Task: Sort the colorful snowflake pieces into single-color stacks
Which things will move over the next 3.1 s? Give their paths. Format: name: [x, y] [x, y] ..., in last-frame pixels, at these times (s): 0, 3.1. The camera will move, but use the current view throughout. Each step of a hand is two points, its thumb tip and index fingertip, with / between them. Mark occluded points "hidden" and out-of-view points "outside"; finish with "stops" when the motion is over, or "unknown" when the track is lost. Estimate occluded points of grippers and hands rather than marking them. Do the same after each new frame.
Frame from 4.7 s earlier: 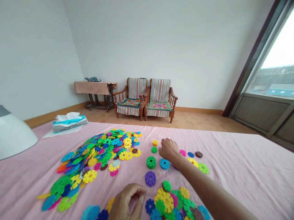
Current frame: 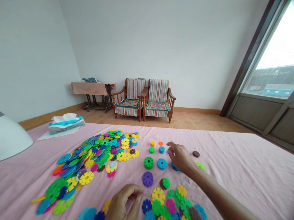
right hand: [171, 151]/[167, 146] [169, 187]/[164, 185]

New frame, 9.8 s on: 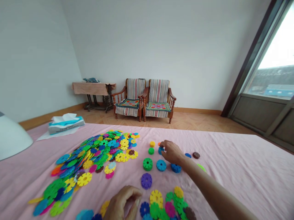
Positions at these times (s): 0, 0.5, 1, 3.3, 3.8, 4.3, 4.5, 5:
small pink snowflake piece: [170, 209] [170, 209] [170, 209] [180, 151] stops
right hand: [159, 150]/[161, 149] [158, 152]/[159, 147] [162, 153]/[161, 145] [177, 151]/[178, 148] [177, 153]/[177, 148] [181, 154]/[178, 152] [176, 174]/[174, 175] [160, 199]/[156, 197]

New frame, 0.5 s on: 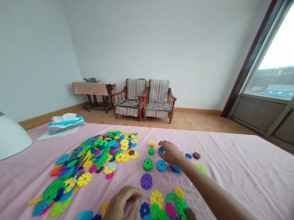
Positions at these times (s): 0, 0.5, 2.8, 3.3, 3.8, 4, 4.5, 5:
small pink snowflake piece: [170, 210] [170, 210] [180, 151] stops
right hand: [158, 152]/[159, 147] [162, 153]/[161, 145] [177, 151]/[178, 148] [177, 153]/[177, 149] [181, 155]/[179, 153] [177, 174]/[174, 175] [161, 200]/[156, 198] [171, 213]/[163, 213]

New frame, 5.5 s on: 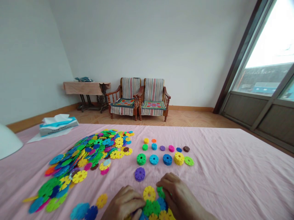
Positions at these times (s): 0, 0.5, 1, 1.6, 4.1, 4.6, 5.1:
small yellow snowflake piece: hidden hidden [165, 184] [160, 188] [146, 141] stops
left hand: [142, 209]/[151, 207] [139, 201]/[148, 197] [140, 205]/[149, 205] [134, 196]/[141, 195] unknown
right hand: [164, 193]/[155, 193] [167, 192]/[161, 194] [172, 189]/[162, 186] [170, 186]/[161, 182] [145, 141]/[147, 137] [147, 139]/[148, 137] [170, 177]/[166, 180]

